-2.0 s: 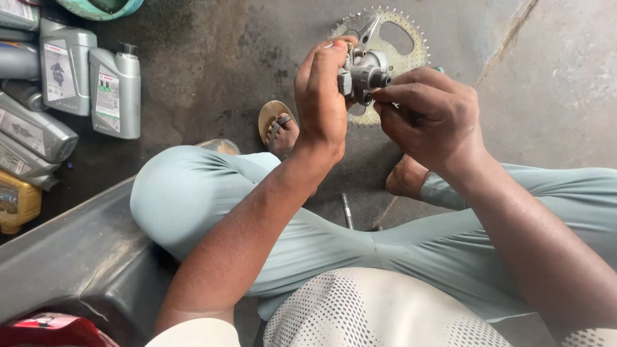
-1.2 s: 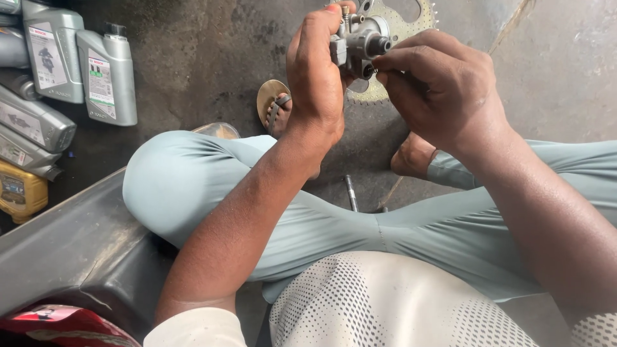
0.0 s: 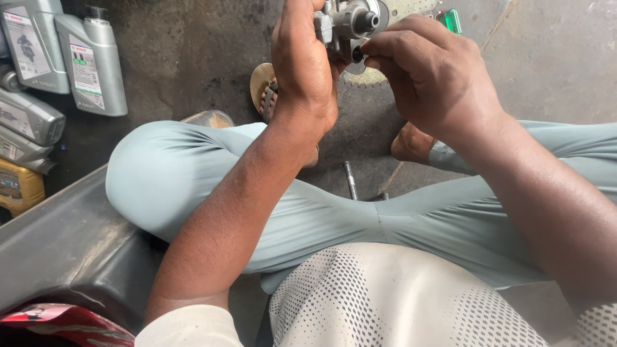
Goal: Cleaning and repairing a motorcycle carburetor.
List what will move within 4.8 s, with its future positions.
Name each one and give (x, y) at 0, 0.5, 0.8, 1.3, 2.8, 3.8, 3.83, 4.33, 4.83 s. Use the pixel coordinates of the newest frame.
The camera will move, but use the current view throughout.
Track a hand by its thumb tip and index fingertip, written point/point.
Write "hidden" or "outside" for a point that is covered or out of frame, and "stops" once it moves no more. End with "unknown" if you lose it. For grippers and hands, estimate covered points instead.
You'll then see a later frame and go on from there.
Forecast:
grey metal carburetor body: (345, 27) (348, 32) (346, 30) (347, 36) (358, 12) hidden hidden hidden hidden
left hand: outside/(336, 12) (313, 4)/(341, 22) (313, 4)/(337, 25) (321, 4)/(337, 24) outside (371, 28)/(377, 14) (372, 37)/(377, 28) (366, 58)/(376, 33) outside
right hand: (377, 59)/(374, 52) (371, 61)/(366, 54) (359, 63)/(369, 57) (360, 67)/(377, 66) outside unknown

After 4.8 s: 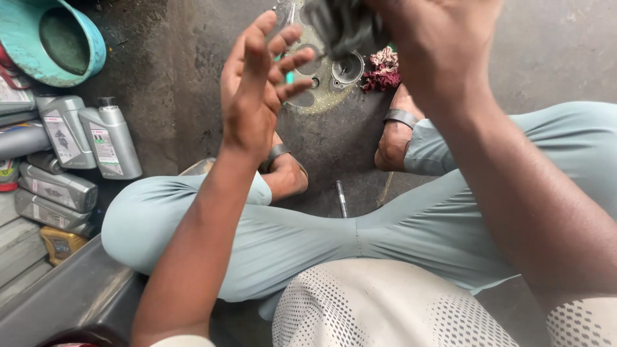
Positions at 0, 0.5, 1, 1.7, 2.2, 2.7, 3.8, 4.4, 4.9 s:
grey metal carburetor body: hidden (201, 78) (194, 85) (243, 112) (222, 109) (142, 111) (179, 104) (183, 103) (192, 96)
teal-handled needle-nose pliers: (286, 48) (286, 48) hidden hidden (297, 50) (323, 59) (281, 176) (272, 164) (288, 155)
left hand: (271, 51)/(279, 16) (148, 53)/(211, 48) (145, 63)/(190, 53) (181, 103)/(254, 70) (138, 85)/(237, 71) (77, 83)/(152, 66) (124, 90)/(191, 67) (140, 87)/(195, 69) (169, 75)/(203, 70)

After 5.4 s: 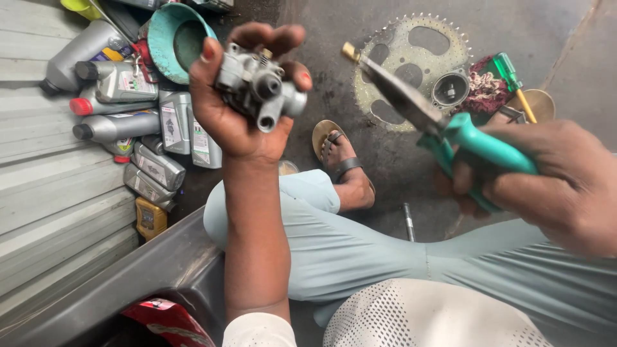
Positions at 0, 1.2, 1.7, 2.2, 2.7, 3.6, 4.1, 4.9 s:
grey metal carburetor body: (258, 85) (291, 80) (297, 80) (293, 85) (300, 85) (304, 85) (329, 93) (406, 149)
teal-handled needle-nose pliers: (439, 127) (369, 120) (369, 113) (411, 128) stops
small brass plunger: (350, 51) hidden hidden hidden hidden hidden hidden (423, 63)
left hand: (203, 50)/(267, 43) (241, 50)/(277, 54) (254, 52)/(285, 55) (250, 58)/(283, 66) (261, 58)/(288, 57) (262, 54)/(291, 53) (291, 57)/(329, 52) (394, 128)/(426, 75)
right hand: (506, 195)/(471, 180) (398, 140)/(402, 115) (407, 129)/(411, 105) (453, 75)/(461, 77) (450, 71)/(461, 83) (449, 63)/(455, 66) (570, 10)/(562, 38) (444, 62)/(435, 92)

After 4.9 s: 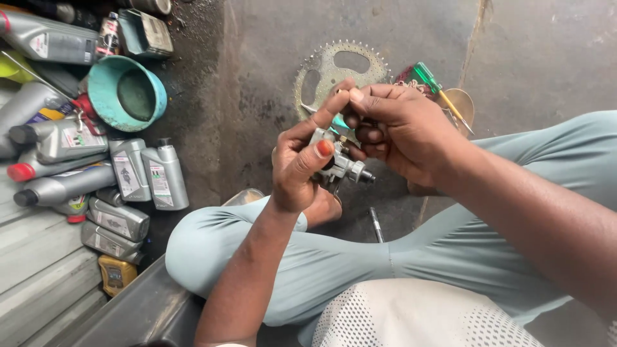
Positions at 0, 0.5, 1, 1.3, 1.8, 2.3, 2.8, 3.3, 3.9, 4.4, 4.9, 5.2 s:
grey metal carburetor body: (339, 163) (336, 166) (332, 174) (332, 169) (332, 174) (325, 178) stops
small brass plunger: (340, 92) (337, 116) (332, 120) (332, 119) (333, 125) (329, 128) (332, 127) (334, 125) (324, 124) (321, 121) (323, 122) (326, 122)
small coil spring: hidden hidden hidden hidden (352, 103) (344, 121) (341, 124) (343, 120) (345, 116) (344, 123) (348, 109) (346, 113)
left hand: (325, 146)/(344, 101) (319, 126)/(329, 128) (325, 130)/(330, 124) (325, 129)/(328, 121) (327, 134)/(326, 127) (321, 133)/(324, 127) (329, 137)/(326, 124) (329, 135)/(327, 119) (321, 131)/(320, 118) stops
right hand: (357, 89)/(355, 113) (350, 115)/(356, 112) (373, 92)/(360, 69) (373, 89)/(365, 81) (367, 108)/(351, 92) (354, 123)/(345, 109) (342, 131)/(345, 122) (358, 120)/(352, 105) (363, 117)/(352, 106) (360, 123)/(354, 111) (366, 109)/(356, 101) (361, 114)/(350, 99)

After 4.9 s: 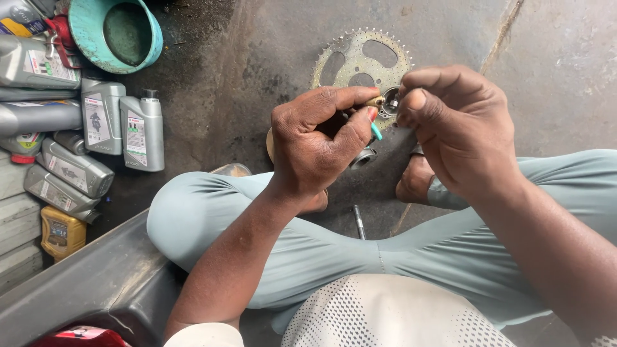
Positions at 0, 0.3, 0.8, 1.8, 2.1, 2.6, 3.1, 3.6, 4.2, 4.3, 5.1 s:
grey metal carburetor body: (363, 157) (364, 157) (363, 157) hidden hidden hidden hidden hidden (355, 164) (356, 165) (322, 148)
small brass plunger: (375, 101) (378, 102) (377, 102) (387, 110) (385, 113) (384, 114) (387, 115) (374, 102) (374, 109) (374, 111) (317, 77)
small coil spring: (401, 93) (398, 97) (393, 96) (393, 103) (389, 105) hidden hidden hidden (394, 112) (394, 111) hidden
left hand: (369, 111)/(374, 93) (371, 110)/(375, 92) (370, 111)/(374, 94) (380, 123)/(383, 100) (378, 126)/(380, 102) (378, 125)/(378, 103) (380, 125)/(380, 103) (370, 114)/(369, 96) (367, 118)/(370, 98) (366, 119)/(369, 100) (308, 89)/(324, 80)
right hand: (421, 98)/(412, 87) (415, 102)/(406, 84) (413, 105)/(408, 88) (397, 106)/(404, 104) (394, 106)/(401, 108) (391, 111)/(398, 108) (394, 108)/(397, 108) (422, 86)/(390, 95) (411, 108)/(396, 86) (416, 104)/(401, 86) (392, 78)/(395, 69)

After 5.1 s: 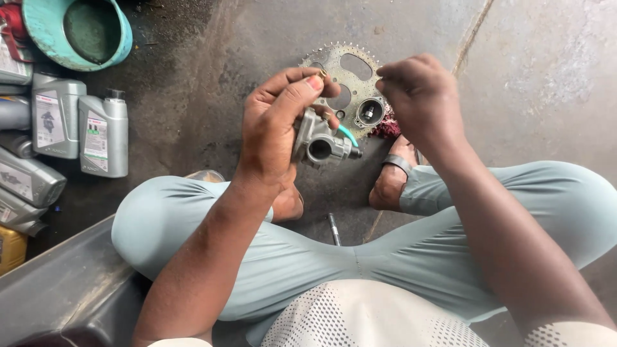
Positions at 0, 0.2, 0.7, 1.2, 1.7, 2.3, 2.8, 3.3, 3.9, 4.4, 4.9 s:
grey metal carburetor body: (323, 142) (308, 132) (309, 135) (301, 133) (306, 148) (305, 151) (309, 152) (311, 153) (316, 160) (316, 159) (303, 175)
teal-handled needle-nose pliers: (343, 131) (343, 131) (355, 114) (374, 85) (413, 27) (378, 105) (362, 112) (365, 110) (370, 121) (369, 111) (376, 107)
small brass plunger: (321, 73) (305, 59) (302, 57) (289, 55) (299, 77) (289, 85) (289, 90) (295, 96) (304, 112) (303, 99) (289, 89)
left hand: (313, 84)/(326, 77) (295, 71)/(309, 62) (292, 71)/(307, 59) (282, 69)/(294, 60) (293, 89)/(300, 69) (285, 98)/(291, 79) (287, 102)/(293, 81) (293, 105)/(297, 85) (303, 118)/(306, 98) (299, 114)/(308, 97) (270, 101)/(303, 96)
right hand: (379, 84)/(381, 76) (374, 111)/(367, 103) (335, 153)/(335, 147) (333, 147)/(337, 143) (449, 133)/(434, 127) (372, 153)/(357, 128) (385, 139)/(372, 103) (381, 138)/(372, 107) (386, 134)/(381, 123) (387, 137)/(376, 111) (380, 130)/(370, 107)

